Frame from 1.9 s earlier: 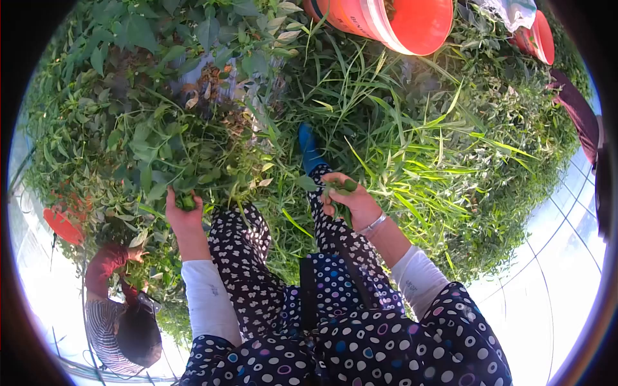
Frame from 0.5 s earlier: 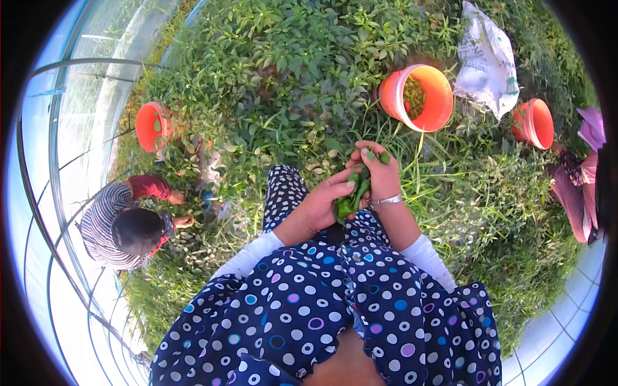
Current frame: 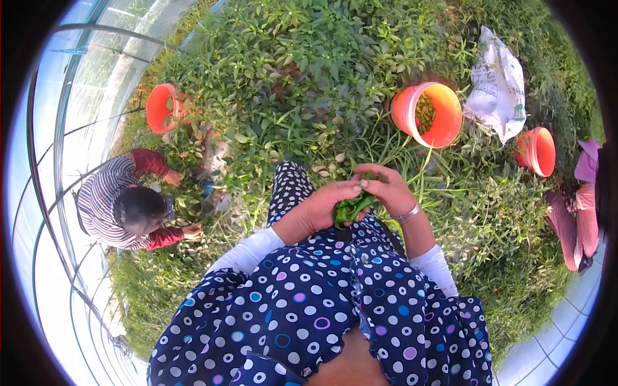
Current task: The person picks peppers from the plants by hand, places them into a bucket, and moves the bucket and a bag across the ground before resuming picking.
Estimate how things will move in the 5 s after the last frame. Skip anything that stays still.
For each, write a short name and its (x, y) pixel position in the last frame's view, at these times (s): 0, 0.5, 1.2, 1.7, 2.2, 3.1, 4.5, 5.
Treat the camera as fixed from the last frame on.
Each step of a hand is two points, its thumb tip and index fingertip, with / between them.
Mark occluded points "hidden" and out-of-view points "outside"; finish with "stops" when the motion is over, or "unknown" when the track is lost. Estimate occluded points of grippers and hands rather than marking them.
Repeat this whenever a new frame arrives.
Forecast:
handful of green peppers: (352, 206) (351, 221) (355, 187) (314, 208) (385, 180) hidden hidden hidden
left hand: (357, 187)/(369, 190) (353, 207)/(373, 206) (350, 200)/(356, 182) (311, 190)/(326, 177) (388, 155)/(402, 151) (336, 163)/(342, 164) (398, 156)/(397, 160) (401, 162)/(399, 166)
right hand: (364, 183)/(356, 170) (365, 174)/(359, 170) (355, 182)/(355, 174) (356, 203)/(351, 184) (401, 238)/(402, 226) (409, 256)/(408, 250) (374, 181)/(375, 180) (376, 187)/(376, 182)

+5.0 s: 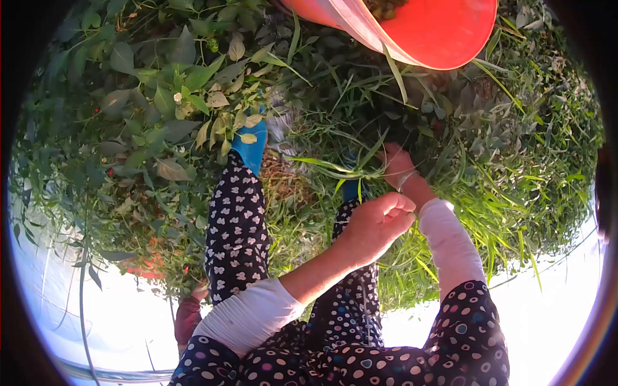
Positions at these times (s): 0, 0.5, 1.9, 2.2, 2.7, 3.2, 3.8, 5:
left hand: (413, 219)/(412, 210) (396, 209)/(395, 203) (397, 190)/(396, 184) (392, 188)/(394, 182) (380, 161)/(370, 147) (451, 127)/(439, 101) (433, 245)/(428, 207) (444, 253)/(446, 239)
right hand: (384, 166)/(380, 152) (377, 92)/(375, 77) (393, 151)/(394, 136) (390, 149)/(393, 137) (454, 200)/(452, 188) (438, 213)/(440, 197) (450, 232)/(453, 219) (409, 187)/(407, 177)

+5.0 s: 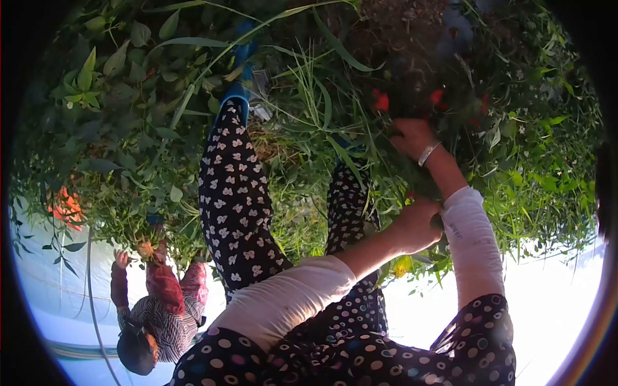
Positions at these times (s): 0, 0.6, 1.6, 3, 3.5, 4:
handful of red and green peppers: (380, 100) (380, 100) (380, 100) (496, 198) (429, 170) (427, 211)
left hand: (436, 232)/(441, 213) (408, 164)/(405, 136) (431, 174)/(430, 156) (419, 175)/(425, 165) (425, 191)/(424, 183) (426, 200)/(423, 194)
right hand: (396, 140)/(395, 128) (424, 184)/(420, 168) (471, 154)/(470, 127) (487, 191)/(485, 178) (441, 184)/(451, 174) (442, 212)/(448, 212)

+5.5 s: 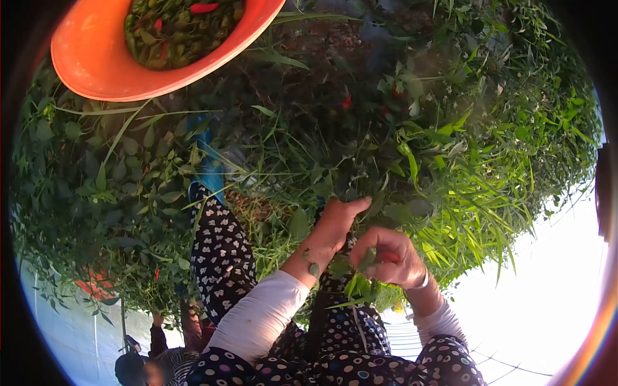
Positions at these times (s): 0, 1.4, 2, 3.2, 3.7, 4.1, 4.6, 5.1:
handful of red and green peppers: (387, 257) hidden (406, 101) (392, 123) (400, 125) (406, 127) (415, 130) hidden
left hand: (367, 196)/(371, 193) (368, 221)/(359, 211) (369, 225)/(363, 208) (391, 223)/(379, 212) (392, 217)/(391, 216) (391, 214)/(391, 211) (385, 215)/(379, 210) (384, 212)/(375, 212)
right hand: (364, 272)/(361, 257) (440, 89)/(442, 80) (407, 103)/(407, 92) (393, 123)/(394, 107) (390, 117)/(397, 108) (393, 123)/(396, 112) (409, 133)/(403, 125) (386, 79)/(391, 74)

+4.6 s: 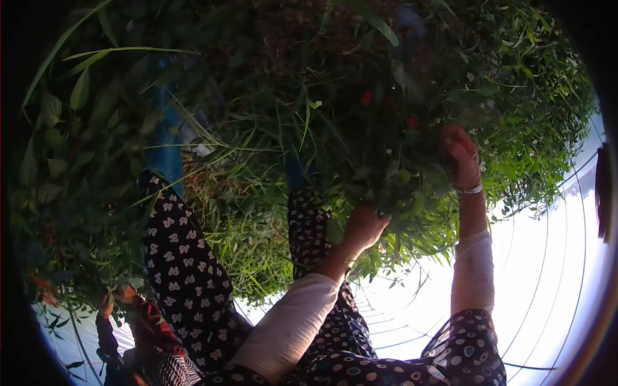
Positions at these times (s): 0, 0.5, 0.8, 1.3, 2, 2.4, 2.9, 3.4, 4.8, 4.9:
handful of red and green peppers: (448, 143) hidden hidden hidden hidden hidden hidden hidden (474, 113) (486, 122)
left hand: (387, 221)/(379, 214) (385, 217)/(369, 213) (374, 217)/(375, 212) (378, 200)/(373, 190) (375, 208)/(366, 198) (379, 201)/(367, 180) (378, 200)/(365, 189) (381, 199)/(368, 190) (401, 229)/(398, 228) (397, 226)/(396, 227)
right hand: (448, 147)/(443, 136) (421, 71)/(424, 67) (433, 90)/(433, 84) (409, 100)/(411, 96) (402, 96)/(407, 90) (399, 97)/(404, 93) (406, 97)/(403, 97) (413, 98)/(417, 95) (472, 114)/(464, 106) (485, 128)/(474, 112)

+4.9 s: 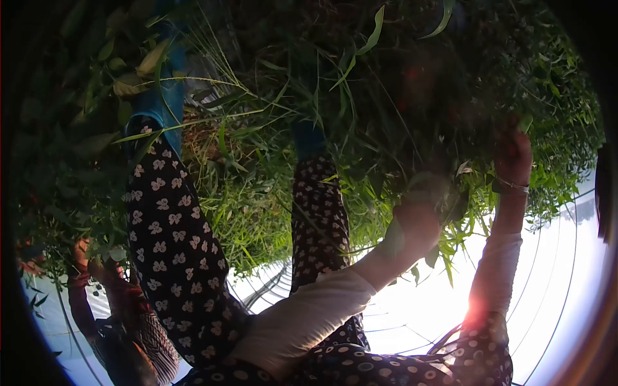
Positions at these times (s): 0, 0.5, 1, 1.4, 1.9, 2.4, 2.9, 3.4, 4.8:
handful of red and green peppers: (519, 125) (446, 111) (479, 127) hidden hidden hidden hidden (498, 137) hidden
left hand: (411, 215)/(411, 215) (480, 255)/(470, 234) (480, 253)/(483, 250) (482, 254)/(484, 248) (494, 253)/(505, 238) (504, 252)/(515, 243) (493, 251)/(506, 213) (478, 242)/(488, 219) unknown
right hand: (518, 132)/(509, 113) (453, 124)/(450, 98) (482, 136)/(479, 112) (458, 122)/(455, 116) (456, 116)/(460, 113) (467, 113)/(470, 106) (458, 119)/(450, 105) (498, 163)/(498, 136) (361, 223)/(357, 202)

